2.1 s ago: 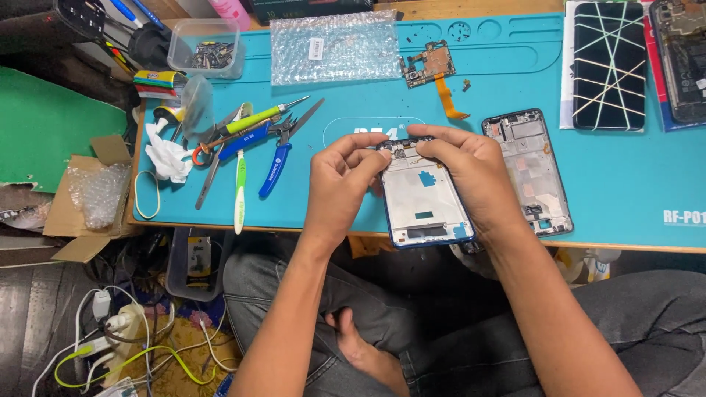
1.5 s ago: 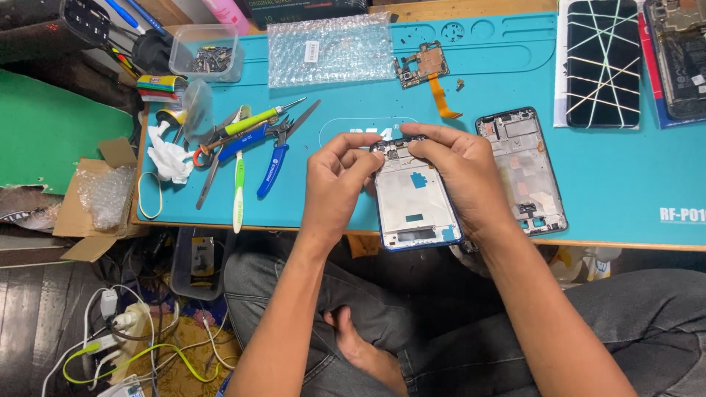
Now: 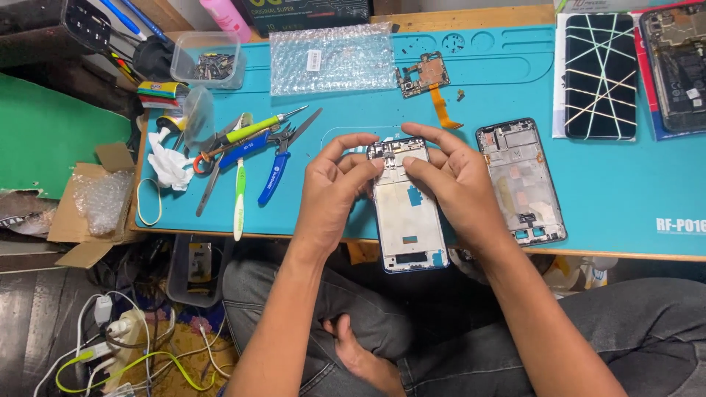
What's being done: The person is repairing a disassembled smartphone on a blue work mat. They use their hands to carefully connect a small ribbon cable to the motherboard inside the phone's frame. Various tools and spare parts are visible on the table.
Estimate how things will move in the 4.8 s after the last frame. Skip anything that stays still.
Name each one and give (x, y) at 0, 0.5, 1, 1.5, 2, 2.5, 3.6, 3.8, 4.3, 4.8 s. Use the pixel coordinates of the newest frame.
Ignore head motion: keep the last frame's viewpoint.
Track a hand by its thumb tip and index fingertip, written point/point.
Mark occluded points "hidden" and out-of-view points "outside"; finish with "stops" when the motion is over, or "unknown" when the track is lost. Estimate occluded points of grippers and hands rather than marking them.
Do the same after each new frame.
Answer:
blue-edged smartphone frame: (407, 205) (404, 201) (394, 198) (397, 192) (399, 199) (395, 201) (400, 202) (404, 200) stops
left hand: (381, 164)/(377, 139) (383, 175)/(378, 131) (374, 163)/(366, 128) (375, 160)/(370, 130) (366, 155)/(369, 132) (361, 152)/(371, 140) (365, 165)/(369, 143) (370, 171)/(375, 149) (372, 175)/(378, 150) (378, 172)/(376, 152)
right hand: (408, 166)/(402, 129) (399, 170)/(406, 118) (406, 165)/(406, 115) (406, 168)/(409, 111) (408, 171)/(411, 112) (402, 178)/(399, 121) (400, 170)/(403, 128) (405, 162)/(406, 136) stops

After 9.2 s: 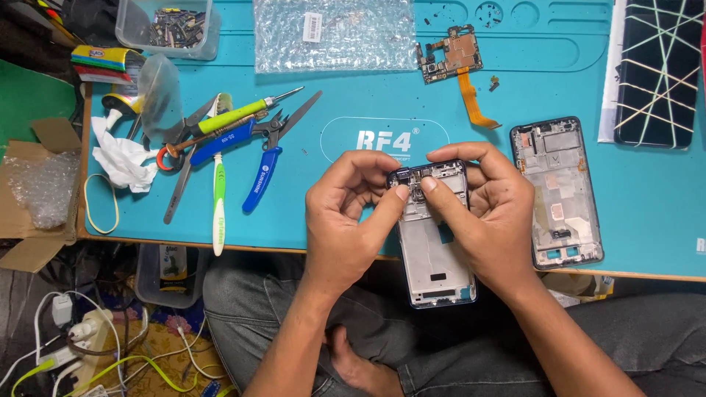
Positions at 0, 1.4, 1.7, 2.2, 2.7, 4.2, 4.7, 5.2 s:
blue-edged smartphone frame: (434, 234) (434, 233) (434, 236) (436, 238) (437, 241) (442, 250) (439, 245) (432, 240)
left hand: (403, 187)/(397, 173) (403, 186)/(398, 173) (404, 185)/(399, 175) (406, 186)/(404, 175) (401, 187)/(405, 176) (394, 182)/(391, 198) (406, 194)/(403, 189) (401, 195)/(400, 184)
right hand: (428, 178)/(433, 157) (425, 179)/(434, 159) (430, 179)/(434, 159) (427, 180)/(435, 161) (425, 180)/(432, 163) (418, 189)/(417, 175) (430, 183)/(422, 171) (427, 188)/(423, 174)

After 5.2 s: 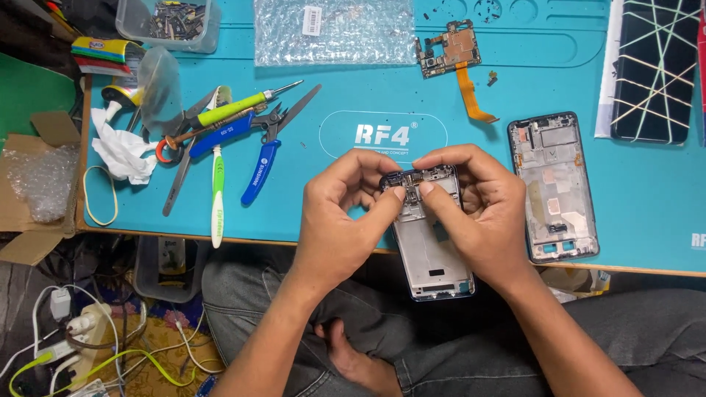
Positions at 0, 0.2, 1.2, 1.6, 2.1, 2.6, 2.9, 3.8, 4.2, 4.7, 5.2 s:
blue-edged smartphone frame: (429, 233) (429, 233) (426, 239) (425, 242) (432, 247) (436, 252) stops
left hand: (398, 188)/(398, 176) (400, 187)/(400, 175) (398, 186)/(399, 167) (398, 188)/(398, 169) (394, 188)/(397, 169) (389, 188)/(393, 187) (384, 186)/(391, 194) (374, 173)/(389, 172) (381, 191)/(391, 193) (381, 190)/(387, 196) (386, 192)/(387, 201)
right hand: (425, 181)/(420, 167) (421, 179)/(420, 163) (432, 179)/(416, 164) (424, 190)/(414, 162) (428, 195)/(414, 149) (429, 192)/(412, 164) (426, 189)/(411, 166) (421, 186)/(406, 166) (422, 190)/(406, 169) (419, 189)/(403, 170) (417, 193)/(401, 174)

